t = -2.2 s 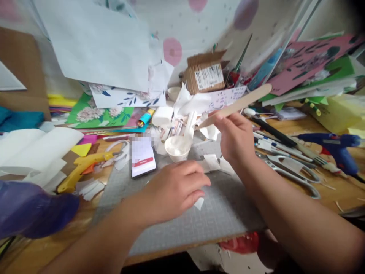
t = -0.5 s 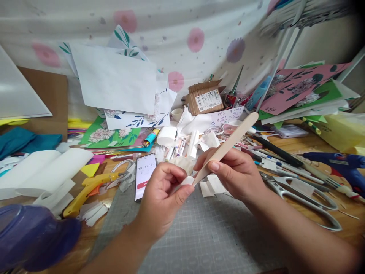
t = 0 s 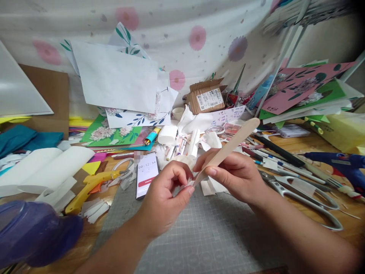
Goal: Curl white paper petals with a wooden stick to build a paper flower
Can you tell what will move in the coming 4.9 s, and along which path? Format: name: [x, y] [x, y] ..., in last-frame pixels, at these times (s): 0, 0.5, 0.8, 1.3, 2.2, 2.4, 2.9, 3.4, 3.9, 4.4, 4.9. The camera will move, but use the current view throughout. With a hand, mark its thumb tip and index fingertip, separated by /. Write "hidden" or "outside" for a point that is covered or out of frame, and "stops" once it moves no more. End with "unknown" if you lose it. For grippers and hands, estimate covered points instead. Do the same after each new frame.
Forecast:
wooden craft stick: [226, 150] [230, 146] [240, 144] [244, 149] [248, 149] [248, 149] [251, 152] [242, 151] [236, 149] [230, 147] [229, 140]
small white paper petal: [189, 183] [190, 183] [186, 181] [181, 179] [182, 178] [182, 179] [183, 178] [184, 175] [183, 174] [184, 178] [185, 172]
left hand: [193, 187]/[185, 188] [193, 178]/[189, 186] [192, 175]/[187, 179] [187, 172]/[184, 179] [188, 173]/[185, 180] [188, 173]/[185, 179] [187, 173]/[185, 181] [186, 172]/[184, 179] [185, 172]/[183, 179] [197, 189]/[188, 183] [176, 169]/[176, 175]
right hand: [206, 171]/[201, 176] [212, 164]/[207, 168] [219, 162]/[212, 163] [218, 167]/[210, 169] [219, 167]/[211, 167] [218, 168]/[210, 167] [217, 170]/[206, 171] [212, 171]/[203, 175] [209, 170]/[201, 175] [208, 164]/[203, 168] [209, 156]/[205, 159]

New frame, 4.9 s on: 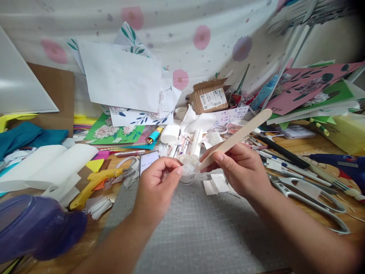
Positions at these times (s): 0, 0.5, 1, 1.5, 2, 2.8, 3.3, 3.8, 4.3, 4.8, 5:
wooden craft stick: [236, 139] [238, 129] [238, 130] [237, 132] [232, 134] [251, 145] [251, 148] [254, 148] [261, 152] [264, 156] [266, 156]
small white paper petal: [190, 170] [200, 151] [201, 151] [199, 152] [197, 158] [184, 173] stops
left hand: [180, 167]/[180, 173] [173, 164]/[178, 168] [175, 165]/[181, 161] [184, 172]/[188, 175] [181, 167]/[185, 164] [194, 174]/[192, 184] [194, 175]/[192, 187] [186, 166]/[184, 180] [185, 166]/[184, 183] [186, 166]/[187, 187] [187, 166]/[188, 186]
right hand: [214, 155]/[210, 157] [219, 138]/[218, 143] [218, 139]/[218, 145] [217, 142]/[216, 146] [216, 146]/[213, 149] [223, 164]/[218, 166] [224, 165]/[217, 168] [223, 166]/[215, 169] [221, 169]/[213, 169] [220, 171]/[215, 166] [221, 170]/[216, 166]

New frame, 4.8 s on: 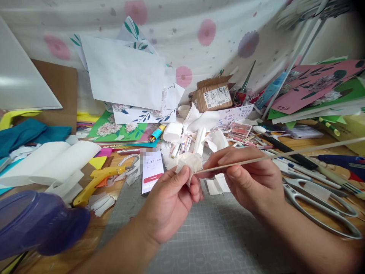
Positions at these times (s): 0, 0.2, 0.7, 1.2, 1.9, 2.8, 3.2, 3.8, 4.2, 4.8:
wooden craft stick: [278, 155] [281, 156] [274, 148] [267, 144] [268, 145] [267, 144] [266, 143] [265, 144] [266, 145] [270, 144]
small white paper petal: [185, 172] [186, 172] [187, 175] [187, 171] [188, 173] [188, 173] [195, 181] [193, 180] [192, 179] [196, 183]
left hand: [191, 165]/[191, 186] [192, 165]/[192, 186] [196, 169]/[196, 183] [197, 172]/[197, 185] [200, 174]/[198, 185] [202, 175]/[199, 188] [208, 185]/[200, 190] [196, 173]/[195, 179] [202, 180]/[199, 185] [202, 179]/[200, 186]
right hand: [228, 170]/[223, 165] [229, 169]/[224, 165] [232, 165]/[225, 162] [235, 164]/[225, 161] [235, 165]/[227, 161] [234, 164]/[226, 162] [232, 163]/[224, 162] [235, 163]/[227, 164] [236, 165]/[228, 164] [238, 164]/[229, 161]

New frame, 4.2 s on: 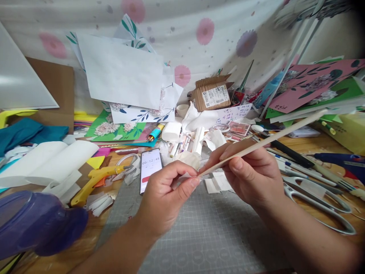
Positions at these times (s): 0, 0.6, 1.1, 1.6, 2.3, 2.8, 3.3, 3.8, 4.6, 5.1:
wooden craft stick: [263, 143] [266, 142] [263, 145] [269, 138] [269, 143] [262, 158] [261, 151] [263, 143] [271, 142] [269, 142]
left hand: [200, 179]/[197, 183] [200, 177]/[198, 185] [197, 179]/[196, 182] [196, 175]/[198, 182] [195, 178]/[195, 184] [199, 181]/[196, 186] [198, 179]/[192, 189] [192, 175]/[196, 177] [190, 177]/[196, 181] [190, 177]/[196, 182]
right hand: [233, 164]/[225, 162] [236, 162]/[226, 159] [225, 168]/[218, 168] [236, 158]/[227, 157] [232, 164]/[224, 161] [218, 179]/[208, 180] [219, 173]/[212, 174] [229, 164]/[222, 162] [237, 164]/[230, 160] [235, 162]/[227, 161]

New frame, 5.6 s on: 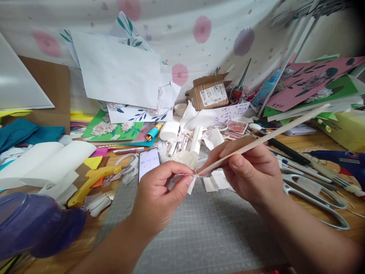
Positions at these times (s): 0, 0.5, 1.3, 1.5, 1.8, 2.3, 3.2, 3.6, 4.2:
left hand: [188, 177]/[192, 180] [189, 178]/[193, 182] [189, 179]/[192, 183] [190, 180]/[192, 185] [190, 179]/[192, 183] [190, 179]/[192, 184] [192, 178]/[191, 185] [191, 178]/[190, 185] [193, 180]/[190, 188]

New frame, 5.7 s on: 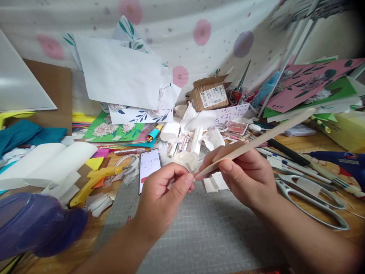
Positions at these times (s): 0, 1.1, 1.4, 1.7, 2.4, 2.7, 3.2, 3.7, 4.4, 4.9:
wooden craft stick: [255, 143] [250, 137] [241, 131] [242, 134] [241, 141] [242, 136] [253, 126] [243, 128] [251, 137] [254, 141]
small white paper petal: [190, 174] [190, 171] [183, 162] [179, 162] [189, 169] [189, 162] [200, 151] [197, 157] [186, 172] [186, 175]
left hand: [189, 174]/[191, 186] [185, 175]/[185, 182] [175, 168]/[174, 174] [175, 165]/[173, 172] [186, 170]/[182, 171] [182, 163]/[179, 168] [178, 163]/[180, 169] [183, 166]/[184, 168] [187, 170]/[189, 175] [190, 174]/[190, 180]
right hand: [221, 166]/[217, 167] [221, 154]/[216, 156] [220, 140]/[217, 144] [218, 146]/[212, 147] [211, 156]/[206, 160] [215, 148]/[212, 151] [227, 135]/[226, 138] [223, 138]/[222, 141] [228, 151]/[221, 154] [228, 159]/[219, 158]

